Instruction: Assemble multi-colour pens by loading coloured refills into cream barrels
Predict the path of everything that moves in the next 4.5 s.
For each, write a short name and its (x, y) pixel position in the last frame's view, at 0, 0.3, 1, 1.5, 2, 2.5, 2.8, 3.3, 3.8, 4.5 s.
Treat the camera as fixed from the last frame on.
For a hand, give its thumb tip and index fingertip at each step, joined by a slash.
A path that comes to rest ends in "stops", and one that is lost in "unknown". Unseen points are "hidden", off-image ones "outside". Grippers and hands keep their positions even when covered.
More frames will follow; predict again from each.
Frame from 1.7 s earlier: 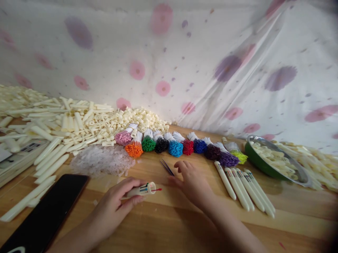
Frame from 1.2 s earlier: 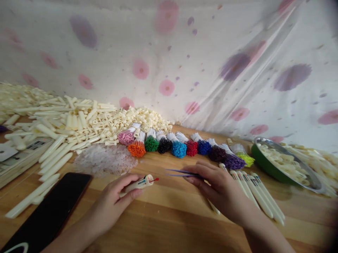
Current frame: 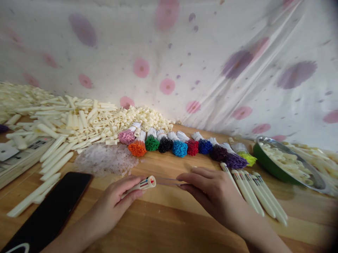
open cream pen barrel: (139, 186) (141, 187) (142, 190) (144, 193) (142, 190) (142, 189) (142, 190) (143, 194) stops
blue tweezers: (173, 183) (173, 185) (173, 189) (172, 192) (177, 192) (180, 192) (177, 195) (179, 192) (169, 211) (169, 208)
left hand: (141, 190)/(148, 180) (140, 190)/(151, 180) (142, 194)/(153, 181) (143, 197)/(154, 183) (142, 194)/(152, 182) (141, 193)/(151, 182) (141, 193)/(151, 182) (140, 198)/(149, 187) (139, 196)/(148, 191) (139, 196)/(150, 190)
right hand: (184, 183)/(178, 183) (182, 186)/(176, 186) (180, 188)/(177, 196) (183, 192)/(174, 195) (182, 191)/(184, 204) (178, 194)/(181, 210) (174, 195)/(175, 208) (186, 194)/(176, 191) (180, 211)/(172, 212) (177, 208)/(169, 209)

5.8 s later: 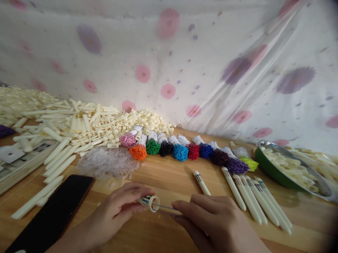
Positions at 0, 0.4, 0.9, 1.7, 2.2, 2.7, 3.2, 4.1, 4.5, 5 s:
open cream pen barrel: (146, 201) (146, 202) (148, 204) (140, 186) (142, 187) (143, 189) (145, 193) (148, 207) (150, 210) (150, 210)
blue tweezers: (173, 210) (173, 210) (175, 208) (181, 183) stops
blue-tipped refill: hidden hidden hidden hidden hidden hidden (188, 185) (178, 211) (171, 216) hidden
left hand: (140, 204)/(155, 193) (142, 205)/(155, 194) (144, 206)/(158, 195) (141, 190)/(145, 182) (141, 193)/(147, 183) (143, 194)/(148, 185) (142, 196)/(150, 185) (146, 210)/(157, 202) (147, 213)/(159, 207) (146, 215)/(158, 206)
right hand: (180, 213)/(174, 215) (183, 210)/(173, 211) (185, 208)/(178, 210) (204, 152)/(203, 154) (207, 142)/(209, 141) unknown

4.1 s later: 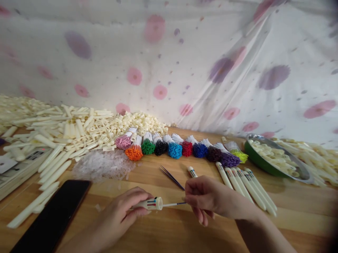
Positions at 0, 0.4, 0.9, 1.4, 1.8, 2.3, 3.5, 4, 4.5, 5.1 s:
open cream pen barrel: (146, 204) (147, 207) (148, 207) (143, 200) (141, 199) (143, 201) (144, 202) (147, 207) (141, 192) (145, 191)
blue tweezers: (173, 179) (173, 179) (173, 179) (179, 173) (185, 200) (181, 206) (180, 204) (173, 203) (177, 181) (177, 186)
blue-tipped refill: (173, 204) (167, 209) hidden hidden hidden hidden hidden hidden hidden hidden
left hand: (144, 207)/(153, 199) (145, 210)/(156, 203) (143, 212)/(154, 202) (139, 205)/(147, 196) (138, 200)/(146, 191) (139, 202)/(148, 194) (141, 204)/(152, 195) (141, 209)/(156, 198) (139, 196)/(146, 186) (141, 195)/(148, 188)
right hand: (183, 199)/(192, 205) (165, 206)/(177, 214) (170, 182)/(175, 185) (183, 175)/(179, 175) (184, 215)/(174, 213) (179, 216)/(170, 218) (184, 212)/(173, 220) (182, 212)/(173, 218) (178, 183)/(181, 188) (219, 146)/(221, 149)

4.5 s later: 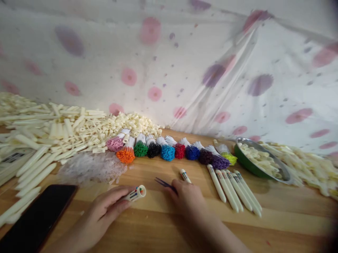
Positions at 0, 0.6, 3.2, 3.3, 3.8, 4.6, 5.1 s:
open cream pen barrel: (131, 197) (135, 195) (133, 192) (130, 189) (123, 199) (130, 201) (130, 205)
brown-tipped refill: hidden hidden (213, 159) (205, 165) (148, 210) (165, 199) (151, 220)
left hand: (128, 200)/(136, 190) (131, 200)/(139, 192) (129, 196)/(136, 189) (127, 194)/(132, 187) (134, 204)/(133, 203) (127, 201)/(135, 197) (126, 201)/(136, 200)
right hand: (169, 186)/(173, 191) (211, 149)/(212, 152) (212, 157)/(214, 163) (199, 173)/(205, 180) (157, 199)/(152, 206) (188, 195)/(193, 206) (173, 227)/(165, 241)

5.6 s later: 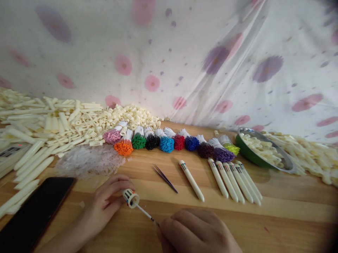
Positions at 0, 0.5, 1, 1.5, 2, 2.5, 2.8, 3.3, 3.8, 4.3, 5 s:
open cream pen barrel: (128, 195) (131, 195) (133, 198) (132, 198) (122, 182) (124, 184) (124, 184) (127, 187) (127, 194) (126, 194) (132, 193)
blue tweezers: (166, 179) (166, 179) (166, 179) (165, 172) (169, 186) (166, 189) (166, 189) (168, 190) (152, 205) (154, 202) (159, 198)
brown-tipped refill: (146, 214) (147, 206) (148, 204) (150, 204) (141, 180) (142, 182) (143, 183) hidden hidden hidden hidden
assembled cream multi-colour pen: (192, 181) (192, 181) (192, 181) (199, 177) (210, 179) stops
left hand: (125, 194)/(133, 192) (123, 193)/(134, 190) (129, 198)/(140, 192) (128, 198)/(139, 188) (120, 184)/(128, 174) (119, 185)/(128, 174) (121, 185)/(128, 175) (123, 191)/(127, 182) (114, 193)/(123, 190) (116, 192)/(122, 192) (127, 196)/(133, 186)
right hand: (167, 221)/(162, 242) (164, 211)/(160, 227) (148, 206)/(149, 203) (168, 173)/(167, 174) (165, 186)/(158, 184) (160, 189)/(153, 189) (161, 189)/(157, 197) (163, 189)/(159, 194) (162, 205)/(150, 205) (157, 203)/(150, 206) (170, 199)/(158, 202)

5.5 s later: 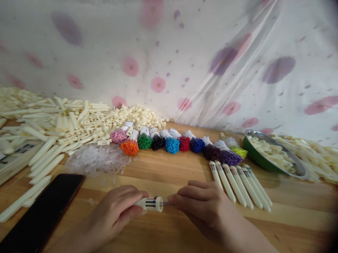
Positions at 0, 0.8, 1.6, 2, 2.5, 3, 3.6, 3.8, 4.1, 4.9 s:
open cream pen barrel: (147, 204) (139, 187) (139, 187) (138, 187) (141, 190) (143, 194) (144, 196) (145, 198) (145, 199) (147, 201)
blue tweezers: (169, 203) (178, 172) (180, 175) stops
purple-tipped refill: hidden hidden hidden (231, 155) (175, 184) (176, 187) (175, 191) (173, 194) (168, 197) (169, 200)
left hand: (141, 204)/(152, 197) (135, 191)/(142, 184) (136, 192)/(140, 184) (136, 190)/(142, 184) (138, 192)/(144, 183) (139, 197)/(147, 187) (139, 200)/(148, 190) (141, 201)/(150, 192) (141, 202)/(150, 191) (143, 205)/(152, 194)
right hand: (180, 201)/(168, 206) (176, 172)/(178, 173) (238, 155)/(237, 156) (248, 157)/(250, 160) (196, 177)/(198, 190) (195, 182)/(198, 195) (192, 182)/(195, 196) (186, 187)/(189, 200) (176, 191)/(180, 206) (178, 192)/(182, 208)

